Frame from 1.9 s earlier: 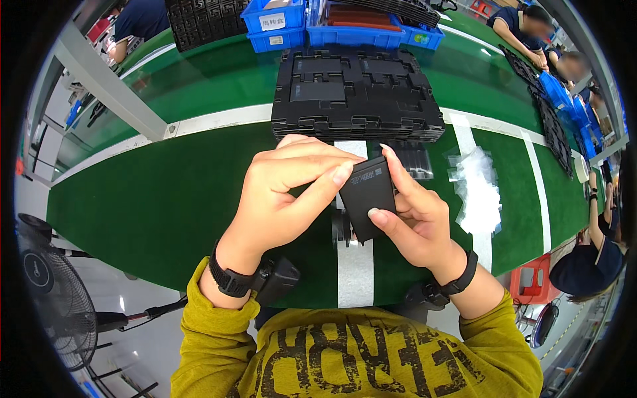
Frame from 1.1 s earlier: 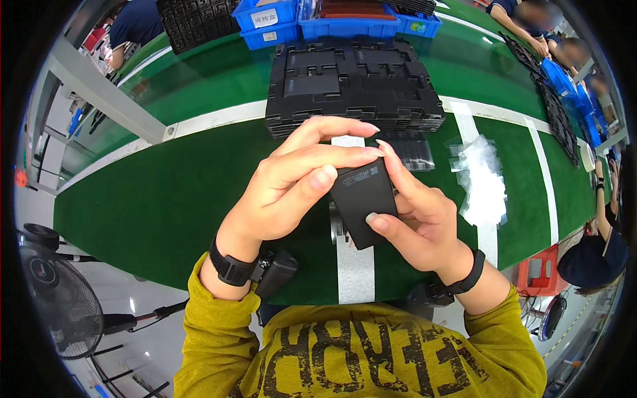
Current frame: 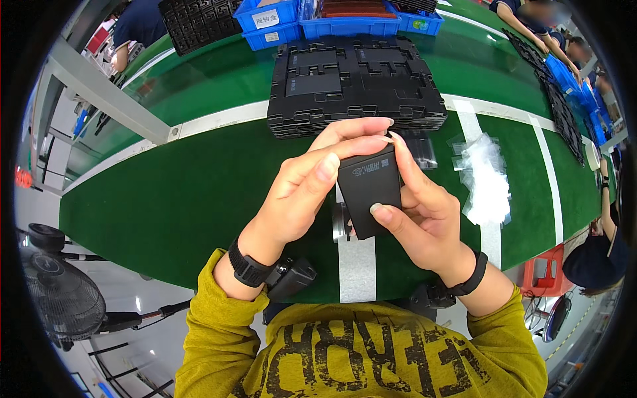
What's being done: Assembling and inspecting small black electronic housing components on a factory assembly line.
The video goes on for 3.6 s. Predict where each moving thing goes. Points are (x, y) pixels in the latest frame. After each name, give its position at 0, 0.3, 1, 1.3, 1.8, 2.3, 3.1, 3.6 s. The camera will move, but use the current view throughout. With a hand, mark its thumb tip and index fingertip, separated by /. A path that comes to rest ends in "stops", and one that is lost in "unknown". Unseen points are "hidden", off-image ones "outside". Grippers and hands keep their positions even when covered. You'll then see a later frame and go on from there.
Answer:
black phone battery: (371, 191) (372, 190) (359, 199) (353, 198) (370, 191) (374, 191) (385, 201) (400, 222)
left hand: (326, 168)/(386, 142) (333, 160)/(386, 141) (351, 162)/(354, 159) (357, 165)/(354, 172) (316, 143)/(349, 131) (334, 178)/(360, 136) (350, 203)/(353, 161) (347, 247)/(360, 199)
right hand: (376, 214)/(384, 142) (378, 212)/(386, 137) (368, 218)/(367, 154) (365, 218)/(367, 151) (375, 209)/(404, 128) (379, 209)/(404, 127) (417, 218)/(375, 207) (418, 238)/(397, 222)

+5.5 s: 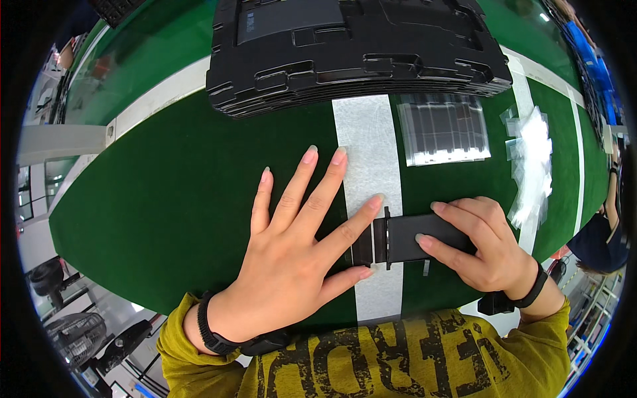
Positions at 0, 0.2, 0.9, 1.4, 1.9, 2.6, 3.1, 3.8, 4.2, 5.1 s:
black phone battery: (426, 237) (428, 236) (427, 230) (425, 226) (510, 234) (364, 277) (373, 295) (389, 337) (378, 337) (394, 362)
black adhesive strip: (385, 239) (386, 238) (386, 236) (381, 228) (539, 141) (436, 200) (431, 244) (429, 322) (399, 306) (415, 349)
clear plastic backing film: (372, 244) (372, 244) (372, 244) (371, 244) (379, 326) stops
left hand: (357, 275)/(375, 209) (357, 275)/(375, 209) (369, 282)/(378, 230) (349, 244)/(355, 247) (372, 291)/(369, 269) (422, 290)/(418, 224) (421, 316)/(420, 247) (397, 365)/(416, 300) (390, 364)/(401, 306) outside/(381, 347)
right hand: (448, 254)/(429, 236) (448, 254)/(429, 235) (452, 254)/(430, 229) (451, 243)/(426, 228) (553, 251)/(476, 228) (515, 302)/(521, 260) (498, 309)/(495, 301) (455, 357)/(466, 362) (467, 359)/(483, 347) (399, 357)/(448, 299)

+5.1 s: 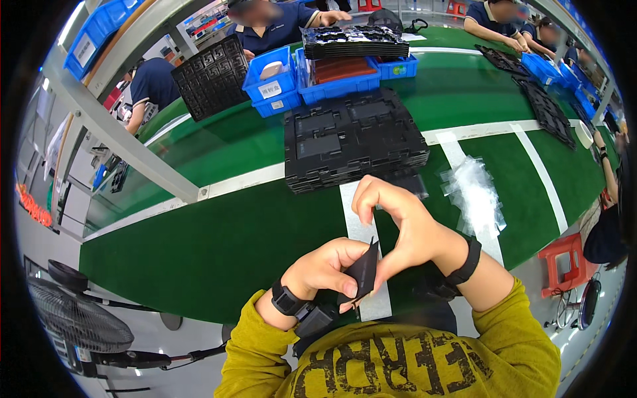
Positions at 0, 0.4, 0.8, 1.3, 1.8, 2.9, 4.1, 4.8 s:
black phone battery: (360, 276) (336, 197) (355, 204) (353, 228) (353, 218) (346, 201) (373, 205) (349, 221)
black adhesive strip: (369, 265) (330, 156) (350, 166) (330, 200) (331, 198) (346, 190) (372, 198) (327, 198)
left hand: (356, 292)/(359, 285) (323, 188)/(339, 183) (326, 181)/(331, 192) (341, 240)/(304, 157) (344, 205)/(360, 179) (351, 210)/(366, 183) (367, 220)/(377, 180) (347, 225)/(353, 165)
right hand: (369, 286)/(367, 222) (347, 224)/(356, 227) (361, 224)/(380, 233) (369, 197)/(341, 240) (363, 224)/(358, 224) (364, 207)/(362, 200) (388, 202)/(396, 205) (361, 223)/(361, 226)

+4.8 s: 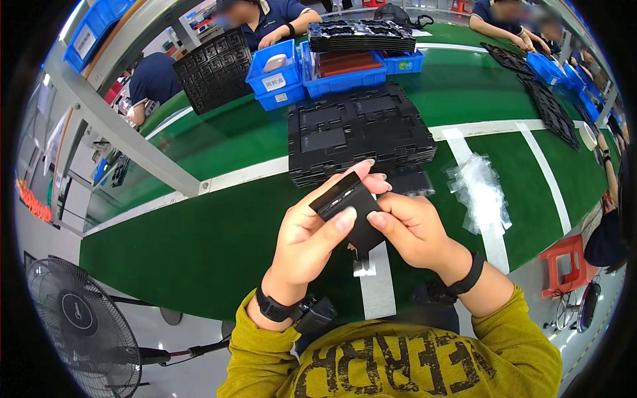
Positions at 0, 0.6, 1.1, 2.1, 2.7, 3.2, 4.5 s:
black phone battery: (356, 217) (362, 220) (366, 215) (350, 208) (352, 212) (344, 187) (384, 129)
black adhesive strip: (334, 192) (341, 202) (339, 195) (335, 184) (337, 184) (315, 168) hidden
black adhesive strip: (363, 260) (363, 260) (363, 260) (363, 260) (363, 260) (363, 260) (354, 234)
clear plastic backing film: (365, 265) (365, 265) (365, 265) (365, 265) (365, 265) (365, 265) (357, 227)
left hand: (356, 221)/(362, 158) (355, 223)/(364, 172) (377, 248)/(353, 167) (345, 204)/(341, 171) (342, 211)/(312, 194) (338, 188)/(341, 152) (367, 247)/(363, 210)
right hand: (369, 219)/(369, 222) (373, 219)/(376, 223) (378, 208)/(377, 219) (366, 224)/(360, 219) (368, 228)/(359, 222) (371, 204)/(363, 193) (367, 210)/(374, 203)

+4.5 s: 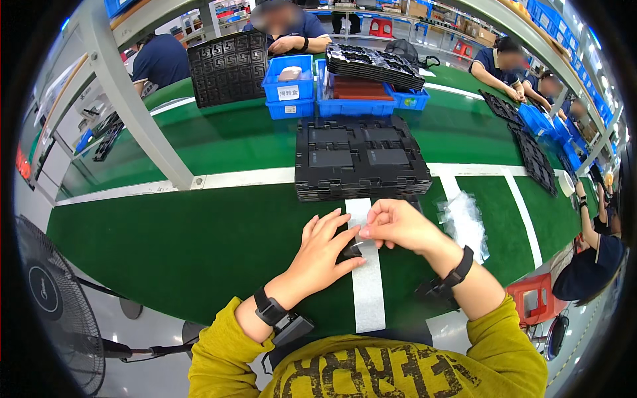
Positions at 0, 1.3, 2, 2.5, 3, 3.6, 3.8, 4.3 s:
black phone battery: (380, 134) (380, 134) (380, 134) (380, 134) (378, 134) (377, 132) (381, 130) (393, 126)
black adhesive strip: (352, 250) (360, 242) (364, 262) stops
clear plastic backing film: (357, 243) (362, 237) (454, 228) hidden hidden hidden hidden hidden
left hand: (359, 264)/(360, 229) (353, 240)/(350, 242) (352, 253)/(343, 217) (357, 259)/(345, 218) stops
right hand: (366, 229)/(371, 224) (377, 231)/(382, 226) (457, 230)/(461, 218) (400, 137)/(393, 126) (387, 139)/(383, 129) (388, 138)/(385, 125) (396, 135)/(387, 123) (399, 134)/(399, 130)

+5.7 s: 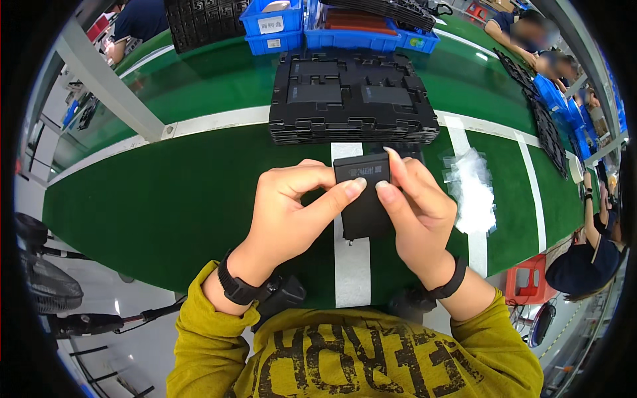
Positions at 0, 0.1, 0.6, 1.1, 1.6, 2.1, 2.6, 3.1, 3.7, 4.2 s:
black phone battery: (363, 196) (365, 186) (361, 192) (358, 194) (357, 215) (358, 207) (358, 213) (337, 216) (344, 201) (346, 210)
left hand: (356, 189)/(357, 185) (354, 177)/(354, 178) (312, 146)/(370, 151) (312, 141)/(369, 141) (319, 178)/(378, 165) (319, 184)/(369, 139) (350, 206)/(375, 157) (342, 181)/(341, 184) (343, 194)/(343, 114) (344, 205)/(345, 127)
right hand: (380, 192)/(389, 152) (382, 192)/(413, 126) (368, 206)/(386, 142) (363, 214)/(376, 148) (365, 229)/(372, 163) (374, 223)/(381, 157) (374, 223)/(383, 161) (358, 225)/(363, 171) (372, 209)/(393, 141) (412, 208)/(345, 199)

